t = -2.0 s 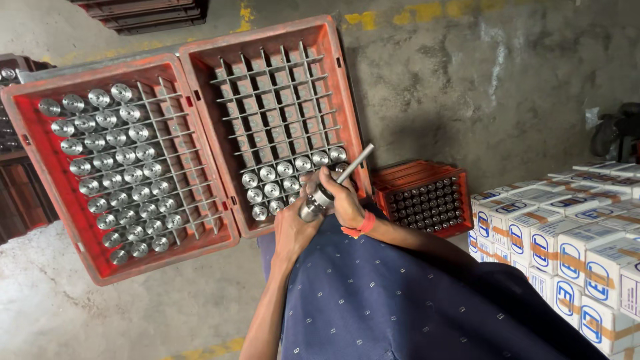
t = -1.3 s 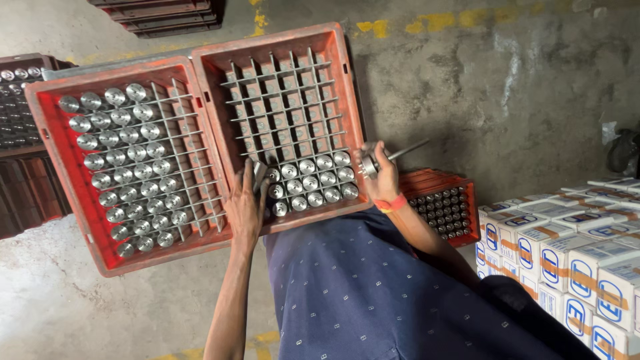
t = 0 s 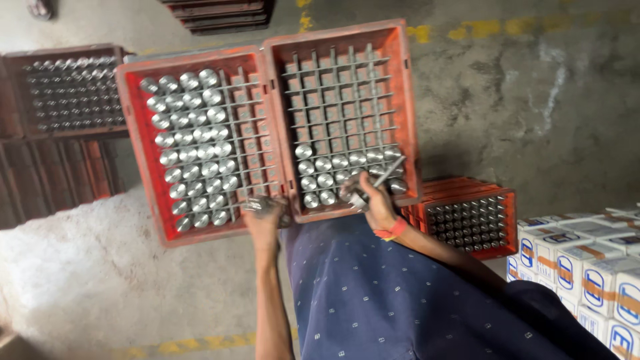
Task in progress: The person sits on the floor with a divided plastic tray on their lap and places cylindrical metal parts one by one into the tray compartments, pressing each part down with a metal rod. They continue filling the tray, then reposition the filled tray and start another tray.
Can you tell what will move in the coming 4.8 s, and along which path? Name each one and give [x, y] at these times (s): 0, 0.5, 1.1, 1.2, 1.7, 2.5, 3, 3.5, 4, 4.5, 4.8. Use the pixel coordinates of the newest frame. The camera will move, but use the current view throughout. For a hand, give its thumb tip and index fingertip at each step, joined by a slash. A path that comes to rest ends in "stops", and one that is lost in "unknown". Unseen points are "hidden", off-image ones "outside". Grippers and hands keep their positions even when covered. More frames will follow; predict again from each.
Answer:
metal gauge tool with rod handle: [372, 186] [388, 187] [416, 162] [412, 169] [390, 180] [369, 175] [392, 179] [423, 163] [406, 189] [380, 190] [372, 182]
cylindrical steel part: [260, 206] [360, 205] [313, 150] [317, 147] stops
cylindrical steel part: [230, 183] [230, 183] [230, 183] [230, 183] [228, 179] [338, 201] [370, 197] [332, 153] [336, 147] stops
cylindrical steel part: [227, 167] [227, 167] [227, 167] [227, 167] [227, 167] [227, 167] [227, 167] [227, 167] [224, 167] [213, 196] [318, 194]
left hand: [282, 199]/[279, 197] [366, 215]/[361, 195] [311, 172]/[313, 147] [306, 170]/[309, 152] [239, 183]/[221, 175] [344, 205]/[335, 196] [371, 210]/[365, 196] [315, 176]/[321, 148] [243, 175]/[230, 165] [231, 197]/[206, 187] [331, 194]/[316, 188]
right hand: [365, 174]/[352, 184] [374, 176]/[355, 183] [416, 145]/[398, 147] [410, 153]/[392, 155] [386, 164]/[369, 167] [365, 161]/[347, 170] [385, 168]/[360, 172] [427, 148]/[405, 144] [406, 172]/[388, 169] [380, 173]/[359, 175] [370, 167]/[348, 171]

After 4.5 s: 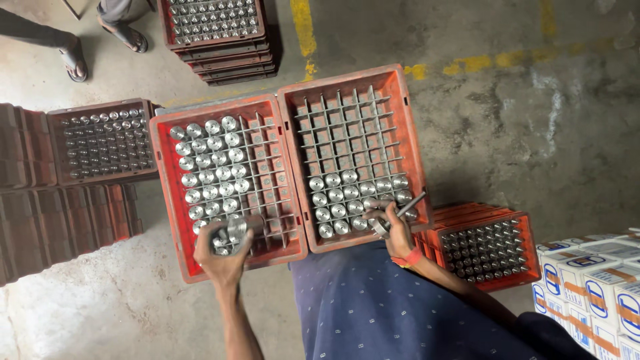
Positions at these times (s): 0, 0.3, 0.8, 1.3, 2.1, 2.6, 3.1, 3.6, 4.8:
metal gauge tool with rod handle: [394, 216] [385, 209] [403, 208] [437, 198] [402, 211] [382, 208] [396, 210] [454, 190] [404, 221]
cylindrical steel part: [238, 229] [335, 223] [388, 226] [366, 175] stops
cylindrical steel part: [242, 186] [242, 186] [242, 186] [242, 186] [245, 187] [314, 218] [377, 227] [373, 177] [381, 173]
cylindrical steel part: [239, 170] [239, 170] [239, 170] [239, 170] [239, 170] [239, 170] [239, 170] [239, 170] [262, 216]
left hand: [253, 230]/[229, 222] [346, 222]/[332, 217] [391, 241]/[380, 219] [349, 204]/[352, 185] [253, 185]/[234, 175] [328, 214]/[316, 212] [372, 238]/[367, 211] [357, 195]/[362, 172] [267, 205]/[266, 201]
right hand: [392, 200]/[372, 203] [382, 195]/[361, 200] [396, 198]/[376, 205] [439, 184]/[416, 182] [400, 197]/[381, 198] [379, 194]/[358, 201] [386, 198]/[368, 201] [458, 173]/[440, 169] [401, 208]/[385, 209]

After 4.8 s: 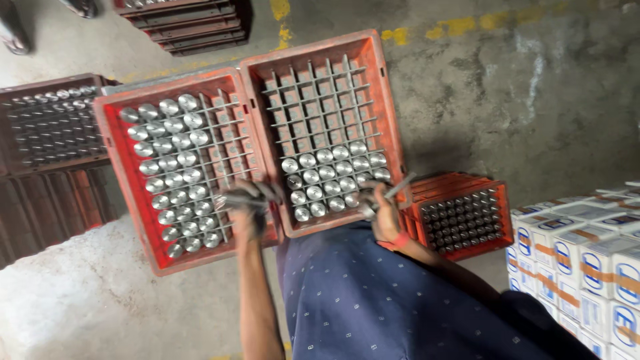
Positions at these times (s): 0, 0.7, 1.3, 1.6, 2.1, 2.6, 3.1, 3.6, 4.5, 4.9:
metal gauge tool with rod handle: [384, 197] [395, 186] [431, 168] [437, 175] [424, 195] [404, 205] [367, 193] [386, 187] [411, 192] [407, 205]
cylindrical steel part: [234, 200] [359, 206] [366, 172] [374, 151] [375, 145] stops
cylindrical steel part: [199, 138] [199, 138] [199, 138] [199, 138] [199, 138] [187, 165] [335, 218] [363, 211] [285, 150] [285, 150]
left hand: [239, 188]/[239, 183] [359, 213]/[351, 200] [362, 184]/[351, 170] [361, 169]/[366, 157] [214, 151]/[189, 141] [199, 166]/[172, 158] [346, 222]/[332, 214] [372, 221]/[358, 201] [234, 155]/[228, 149] [211, 117]/[186, 106]
right hand: [380, 184]/[364, 185] [392, 170]/[371, 172] [438, 152]/[417, 149] [442, 161]/[423, 157] [426, 180]/[409, 179] [405, 190]/[387, 188] [363, 178]/[344, 183] [380, 176]/[361, 182] [411, 177]/[393, 176] [406, 189]/[389, 188]

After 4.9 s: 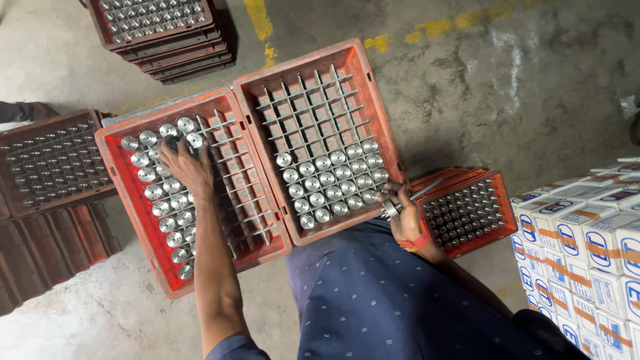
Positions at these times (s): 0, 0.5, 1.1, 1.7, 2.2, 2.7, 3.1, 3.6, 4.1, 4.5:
metal gauge tool with rod handle: [408, 201] [383, 196] [377, 189] [408, 169] [408, 201] [414, 211] [399, 200] [371, 191] [414, 166] [411, 177]
cylindrical steel part: [195, 141] [259, 195] [360, 209] [300, 168] [300, 152] stops
cylindrical steel part: [186, 125] [186, 125] [186, 125] [186, 125] [186, 125] [191, 122] [227, 182] [355, 215] [327, 173] [314, 145]
left hand: [209, 136]/[184, 128] [279, 187]/[274, 190] [369, 218]/[356, 196] [302, 179]/[289, 156] [242, 143]/[237, 140] [202, 120]/[172, 112] [239, 170]/[232, 167] [364, 222]/[352, 206] [339, 181]/[318, 167] [301, 181]/[299, 170]
right hand: [405, 186]/[388, 187] [380, 181]/[364, 186] [367, 179]/[350, 191] [406, 154]/[390, 157] [408, 185]/[390, 186] [414, 194]/[396, 194] [395, 186]/[383, 186] [361, 180]/[347, 189] [412, 150]/[395, 155] [408, 161]/[391, 164]

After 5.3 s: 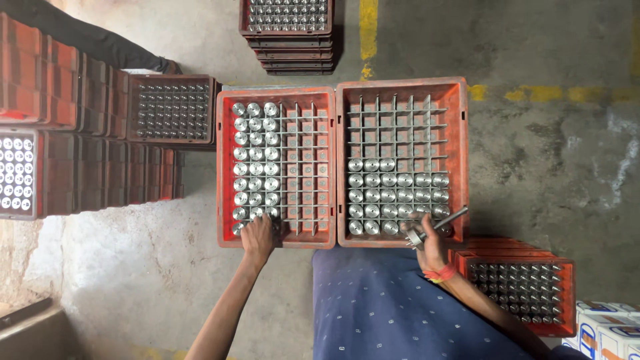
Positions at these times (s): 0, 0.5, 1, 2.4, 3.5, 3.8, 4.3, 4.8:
metal gauge tool with rod handle: [432, 229] [451, 234] [446, 219] [502, 241] [430, 233] [411, 222] [446, 229] [513, 227]
cylindrical steel part: [272, 226] [250, 239] [402, 233] [404, 165] stops
cylindrical steel part: hidden hidden hidden hidden [233, 241] [341, 229] [426, 238] [411, 167]
left hand: [269, 226]/[265, 219] [246, 249]/[230, 235] [403, 242]/[391, 227] [357, 207]/[358, 197] [235, 256]/[218, 239] [351, 230]/[340, 222] [424, 252]/[415, 229] [391, 183]/[406, 166]
right hand: [428, 211]/[412, 213] [448, 217]/[430, 217] [443, 204]/[428, 205] [501, 225]/[480, 225] [424, 219]/[409, 222] [404, 210]/[390, 214] [442, 213]/[422, 218] [522, 211]/[501, 205]

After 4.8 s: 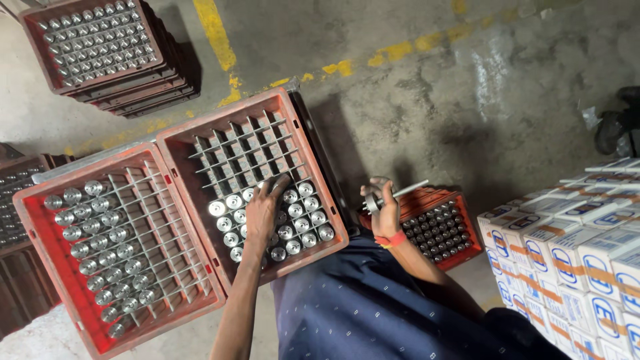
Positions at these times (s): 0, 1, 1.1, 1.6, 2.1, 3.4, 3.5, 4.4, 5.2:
metal gauge tool with rod handle: [390, 197] [330, 223] [332, 228] [319, 230] [347, 236] [359, 222] [345, 224] [309, 223] [368, 188]
cylindrical steel part: [117, 330] [126, 314] [121, 322] [200, 269] [331, 250] [298, 172] stops
cylindrical steel part: [146, 297] [146, 297] [146, 297] [146, 297] [146, 297] [146, 297] [147, 293] [286, 256] [243, 212]
left hand: [274, 198]/[281, 177] [135, 308]/[129, 315] [144, 318]/[123, 323] [226, 260]/[226, 275] [337, 260]/[334, 235] [164, 293]/[141, 292] [172, 286]/[150, 286] [296, 261]/[287, 240] [241, 229]/[230, 207]
right hand: [391, 181]/[374, 181] [321, 212]/[310, 217] [324, 215]/[312, 221] [314, 220]/[303, 225] [337, 224]/[319, 234] [355, 208]/[337, 212] [340, 210]/[326, 214] [304, 210]/[287, 219] [369, 173]/[353, 175]

